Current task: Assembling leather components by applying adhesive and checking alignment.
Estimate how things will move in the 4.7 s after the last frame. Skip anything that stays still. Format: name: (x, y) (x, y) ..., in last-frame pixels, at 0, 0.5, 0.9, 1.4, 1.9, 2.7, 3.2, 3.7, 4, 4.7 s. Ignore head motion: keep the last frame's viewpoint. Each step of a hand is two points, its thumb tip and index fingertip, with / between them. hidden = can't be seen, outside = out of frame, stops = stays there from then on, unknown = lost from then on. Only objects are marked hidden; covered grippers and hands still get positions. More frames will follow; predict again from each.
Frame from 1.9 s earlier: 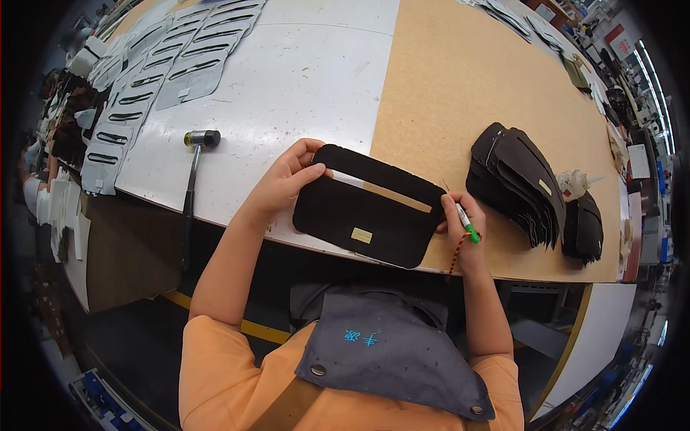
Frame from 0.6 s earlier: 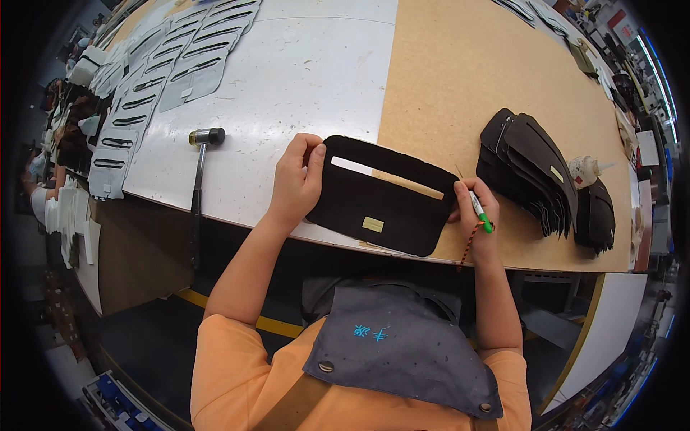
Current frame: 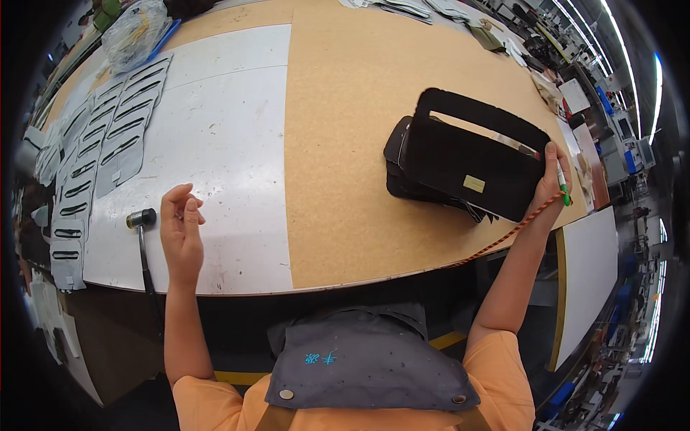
black slotted leather panel with grey backing: (475, 157) (447, 151) stops
black slotted leather panel with grey backing: (120, 165) (120, 165) (124, 150) (278, 249) (287, 256) (292, 265) stops
black slotted leather panel with grey backing: (126, 133) (126, 133) (129, 131) (239, 174) stops
green and white awl with braided cord: (562, 181) (555, 204) (497, 235) (399, 225) (399, 234) (382, 217) (410, 255) (407, 252) (395, 232) (407, 290)
left hand: (189, 202)/(189, 187) (139, 169)/(132, 160) (142, 163)/(139, 155) (317, 301)/(329, 280) (325, 275)/(335, 260) (329, 281)/(341, 265) stops
right hand: (549, 145)/(541, 142) (550, 172)/(545, 160) (482, 200)/(474, 182) (364, 234)/(357, 224) (369, 236)/(364, 243) (355, 231)/(359, 241) (375, 264)/(378, 259) (372, 260)/(372, 256) (361, 245)/(361, 246) (375, 286)/(376, 279)

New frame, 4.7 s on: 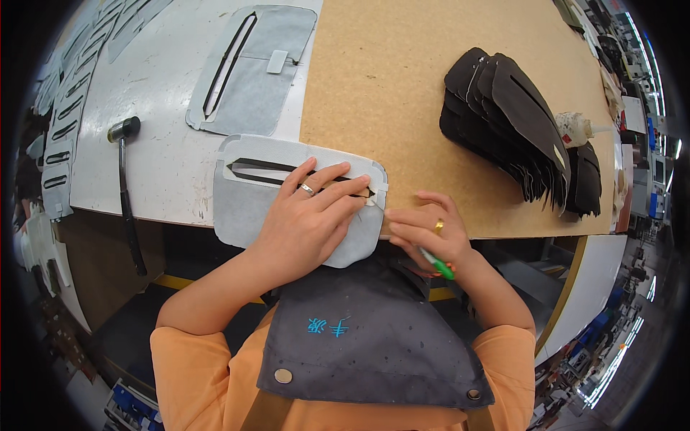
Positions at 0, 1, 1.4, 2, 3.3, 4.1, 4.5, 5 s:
green and white awl with braided cord: (430, 256) (424, 232) (438, 192) (419, 222) (427, 168) (422, 199) (397, 192) (395, 193)
left hand: (344, 219)/(358, 204) (340, 221)/(367, 199) (341, 222)/(366, 199) (338, 217)/(366, 184) (337, 213)/(363, 203) (347, 210)/(360, 195) (343, 218)/(361, 202) (345, 218)/(362, 191)
right hand: (394, 239)/(398, 232) (390, 216)/(391, 210) (397, 194)/(399, 189) (391, 206)/(386, 191) (391, 186)/(393, 190) (388, 199)/(393, 181) (376, 188)/(382, 179) (373, 192)/(383, 176)

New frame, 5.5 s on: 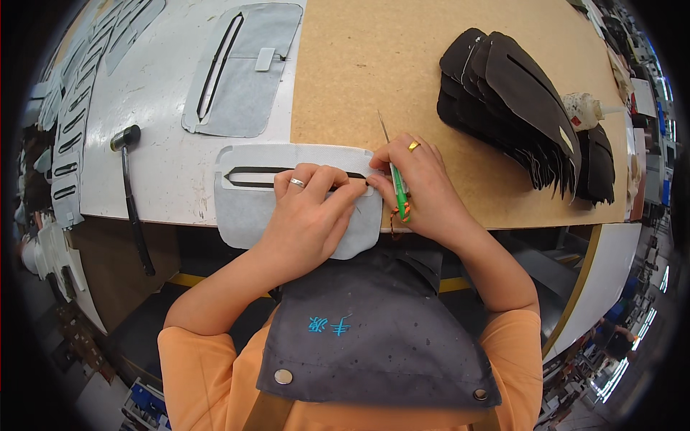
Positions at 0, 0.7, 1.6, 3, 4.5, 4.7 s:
black slotted leather panel with grey backing: (299, 200) (298, 200) (315, 139) (322, 143) stops
green and white awl with braided cord: (397, 180) (394, 182) (477, 179) (450, 243) (454, 214) (453, 213)
left hand: (343, 212)/(360, 188) (336, 210)/(363, 189) (276, 172)/(284, 191) (363, 200)/(372, 189) (364, 214)/(379, 191) (364, 214)/(383, 187)
right hand: (374, 181)/(380, 165) (375, 175)/(378, 164) (435, 171)/(426, 158) (411, 229)/(418, 221) (419, 203)/(422, 199) (419, 202)/(422, 198)

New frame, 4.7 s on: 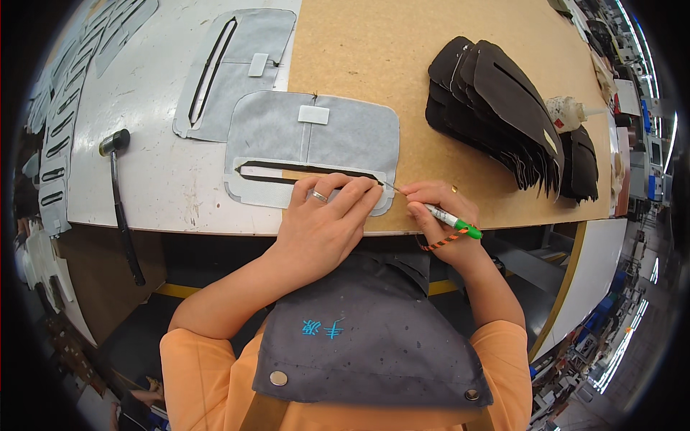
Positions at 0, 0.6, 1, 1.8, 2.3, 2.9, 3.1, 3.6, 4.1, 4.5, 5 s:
black slotted leather panel with grey backing: (312, 150) (311, 152) (312, 153) (309, 150) (332, 170) (293, 171) (292, 170) (321, 153) (516, 93) stops
black slotted leather panel with grey backing: (235, 71) (235, 71) (235, 71) (235, 71) (235, 71) (235, 71) (235, 71) (235, 71) (230, 70) (250, 57) (284, 179)
green and white awl with braided cord: (442, 214) (446, 212) (435, 221) (448, 185) (423, 257) (410, 139) (407, 138) (449, 179) (601, 172) (585, 248) (436, 176)
left hand: (355, 219)/(373, 191) (353, 223)/(380, 189) (360, 225)/(377, 194) (355, 216)/(373, 173) (280, 219)/(292, 173) (206, 140)/(211, 113) (204, 142)/(209, 116) (201, 129)/(204, 107) (284, 99)/(274, 64) (250, 94)/(268, 73) (283, 213)/(301, 205)
right hand: (409, 205)/(411, 201) (408, 204)/(410, 198) (400, 207)/(402, 204) (418, 177)/(413, 174) (391, 248)/(395, 237) (381, 123)/(379, 130) (379, 122)/(377, 129) (433, 138)/(434, 135) (603, 149)/(604, 141) (590, 204)/(601, 179) (402, 171)/(395, 162)

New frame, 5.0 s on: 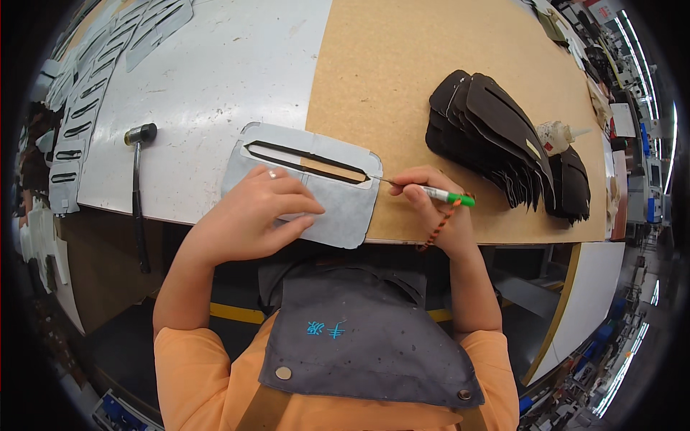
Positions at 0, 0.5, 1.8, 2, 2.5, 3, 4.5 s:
black slotted leather panel with grey backing: (302, 184) (302, 185) (303, 188) (301, 189) (303, 189) (302, 190) (297, 210)
green and white awl with braided cord: (433, 193) (423, 159) (420, 226) (420, 224) (405, 226) (435, 175) (419, 196)
left hand: (296, 219)/(313, 213) (340, 204)/(355, 192) (344, 204)/(357, 191) (343, 210)/(357, 196) (345, 208)/(364, 186) (342, 209)/(362, 184) (326, 216)/(357, 205)
right hand: (403, 188)/(398, 180) (394, 155)/(389, 171) (392, 213)/(396, 209) (392, 210)/(395, 207) (377, 209)/(384, 200) (404, 170)/(395, 176) (384, 193)/(383, 195)

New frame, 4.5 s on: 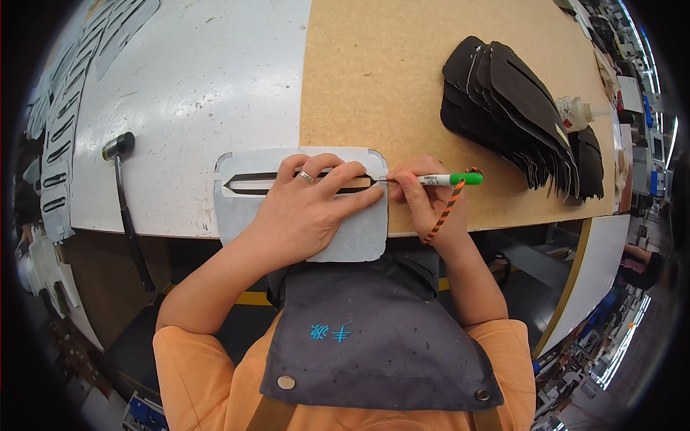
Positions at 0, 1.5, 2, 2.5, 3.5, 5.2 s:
black slotted leather panel with grey backing: (301, 204) (304, 202) (330, 201) (319, 134) stops
green and white awl with braided cord: (437, 179) (435, 174) (479, 176) (455, 181) (424, 245) (448, 194)
left hand: (333, 206)/(367, 192) (341, 206)/(372, 196) (305, 156)/(301, 137) (288, 198)/(279, 210) (351, 195)/(365, 188) (346, 200)/(374, 179)
right hand: (397, 177)/(395, 179) (393, 175)/(396, 177) (439, 168)/(431, 157) (427, 172)/(409, 163) (393, 220)/(401, 215) (407, 186)/(410, 184)

